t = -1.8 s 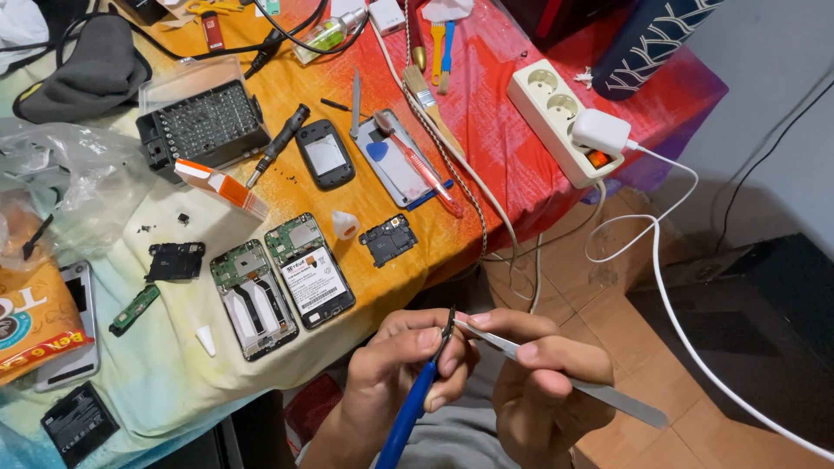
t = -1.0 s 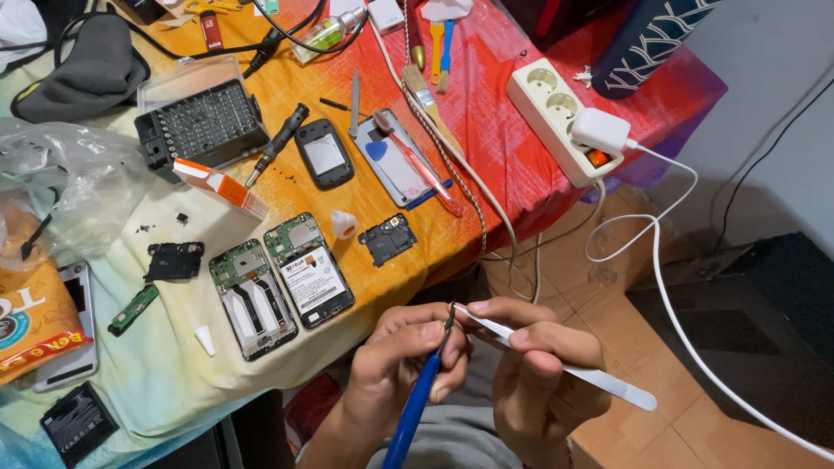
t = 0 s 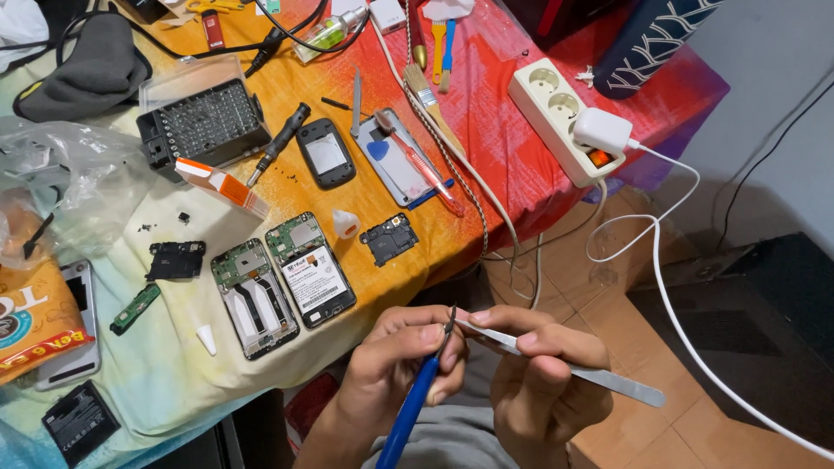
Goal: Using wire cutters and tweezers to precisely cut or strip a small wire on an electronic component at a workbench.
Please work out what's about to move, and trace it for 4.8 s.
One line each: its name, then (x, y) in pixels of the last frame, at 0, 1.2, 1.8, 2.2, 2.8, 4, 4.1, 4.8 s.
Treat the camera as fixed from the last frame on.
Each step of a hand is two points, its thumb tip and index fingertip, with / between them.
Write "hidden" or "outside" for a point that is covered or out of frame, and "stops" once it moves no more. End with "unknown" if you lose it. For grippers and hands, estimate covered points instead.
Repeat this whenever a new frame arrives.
blue-handled wire cutters: (421, 383) (432, 397) (428, 395) (421, 388) (430, 395) (422, 385) (420, 385) (428, 385)
silver metal tweezers: (560, 363) (574, 399) (569, 386) (568, 398) (570, 398) (558, 370) (555, 379) (562, 371)
left hand: (439, 333)/(448, 364) (449, 357)/(454, 387) (446, 353)/(454, 383) (435, 344)/(470, 351) (445, 356)/(458, 383) (437, 342)/(443, 378) (436, 342)/(442, 378) (445, 341)/(448, 375)
right hand: (557, 366)/(530, 345) (484, 355)/(511, 362) (482, 344)/(500, 352) (481, 359)/(495, 363) (482, 359)/(508, 365) (478, 338)/(492, 341) (473, 342)/(488, 345) (481, 336)/(502, 339)

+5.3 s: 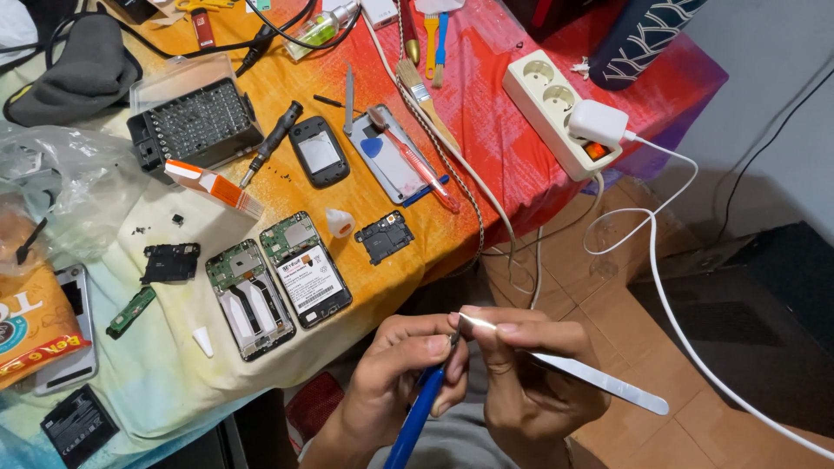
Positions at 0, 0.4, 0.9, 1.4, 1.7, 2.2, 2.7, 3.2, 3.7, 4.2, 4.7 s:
blue-handled wire cutters: (429, 387) (421, 391) (409, 394) (404, 389) (401, 392) (408, 395) (407, 395) (407, 394) (403, 397) (452, 390) (463, 404)
silver metal tweezers: (563, 362) (565, 388) (565, 396) (572, 407) (568, 403) (572, 394) (568, 362) (567, 362) (566, 360) (566, 315) (566, 335)
left hand: (447, 341)/(451, 375) (439, 349)/(447, 383) (428, 352)/(428, 387) (424, 345)/(423, 382) (424, 347)/(421, 388) (431, 355)/(425, 395) (430, 352)/(426, 396) (431, 352)/(428, 393) (420, 356)/(425, 398) (459, 356)/(517, 388) (454, 360)/(487, 419)
right hand: (480, 325)/(502, 337) (484, 355)/(508, 356) (482, 363)/(505, 367) (482, 378)/(498, 370) (470, 365)/(495, 367) (490, 373)/(504, 369) (488, 341)/(508, 347) (491, 340)/(507, 347) (493, 354)/(516, 350) (493, 331)/(512, 323) (500, 361)/(515, 349)

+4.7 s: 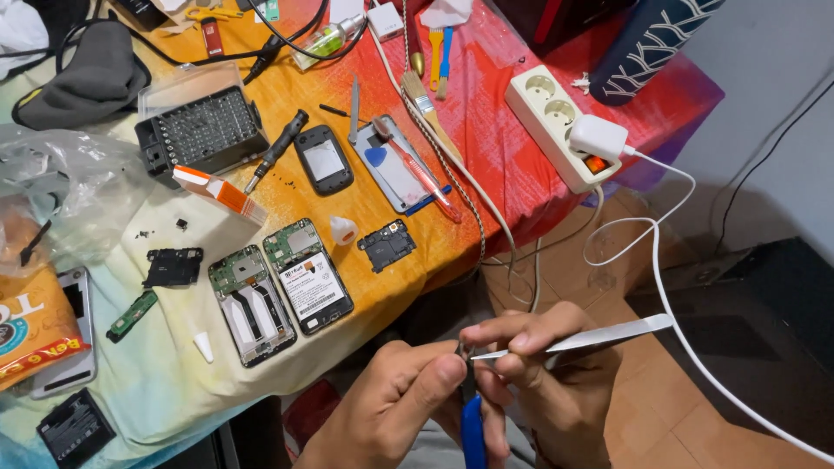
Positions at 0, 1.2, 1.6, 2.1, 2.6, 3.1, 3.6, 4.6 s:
blue-handled wire cutters: (469, 406) (472, 401) (467, 392) (465, 391) (443, 390) (442, 401) (426, 400) (427, 399)
silver metal tweezers: (571, 340) (581, 370) (573, 359) (565, 336) (599, 361) (577, 393) (560, 414) (553, 403)
left hand: (462, 363)/(493, 422) (464, 367)/(488, 402) (456, 356)/(454, 387) (456, 352)/(487, 376) (440, 325)/(453, 382) (449, 338)/(449, 403) (436, 327)/(434, 403) (446, 327)/(444, 399)
right hand: (506, 365)/(520, 354) (496, 359)/(518, 362) (492, 346)/(510, 348) (489, 330)/(511, 334) (517, 355)/(543, 346) (504, 376)/(511, 376) (471, 372)/(491, 375) (485, 357)/(500, 371)

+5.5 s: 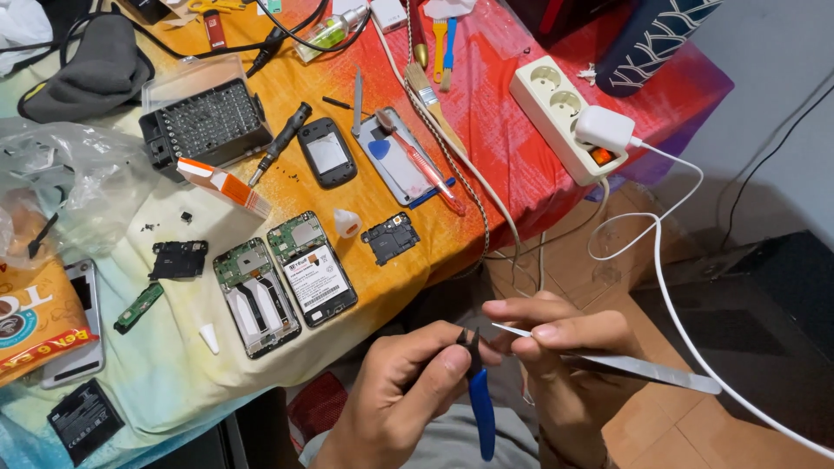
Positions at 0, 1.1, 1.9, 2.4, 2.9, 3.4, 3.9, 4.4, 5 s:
blue-handled wire cutters: (476, 383) (481, 397) (479, 394) (479, 391) (439, 351) (430, 318) (430, 340) (461, 358) (450, 378)
silver metal tweezers: (603, 358) (578, 354) (578, 352) (577, 346) (596, 341) (570, 322) (540, 305) (548, 309) (552, 333)
left hand: (464, 354)/(496, 368) (469, 363)/(485, 395) (469, 360)/(470, 405) (467, 358)/(467, 406) (453, 347)/(471, 312) (465, 337)/(449, 296) (455, 334)/(446, 326) (457, 339)/(462, 298) (456, 354)/(472, 352)
right hand: (531, 346)/(549, 341) (503, 357)/(522, 355) (499, 346)/(518, 351) (498, 342)/(515, 346) (519, 327)/(540, 321) (484, 319)/(492, 302) (472, 328)/(462, 324) (477, 324)/(467, 317) (476, 344)/(475, 330)

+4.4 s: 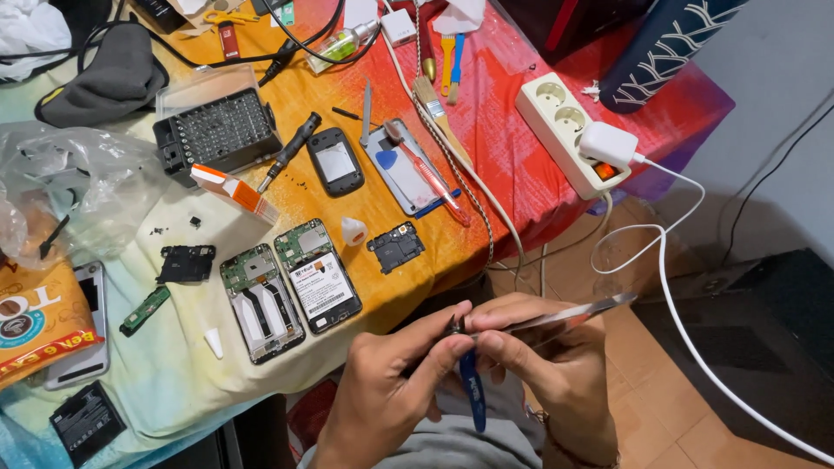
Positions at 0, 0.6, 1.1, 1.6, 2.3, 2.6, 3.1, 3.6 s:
blue-handled wire cutters: (467, 366) (456, 386) (460, 391) (470, 401) (469, 405) (461, 400) (463, 401) (465, 407)
silver metal tweezers: (554, 319) (557, 343) (562, 351) (560, 335) (564, 338) (562, 340) (543, 322) (547, 330)
left hand: (463, 348)/(468, 307) (463, 362)/(478, 360) (470, 365)/(480, 369) (486, 382)/(494, 399) (481, 388)/(496, 391) (476, 371)/(489, 384) (477, 372)/(491, 393) (480, 381)/(494, 402)
right hand: (483, 333)/(474, 325) (482, 352)/(482, 339) (485, 343)/(486, 343) (493, 324)/(494, 319) (495, 332)/(500, 326) (505, 346)/(504, 334) (495, 340)/(499, 337) (498, 350)/(497, 344)

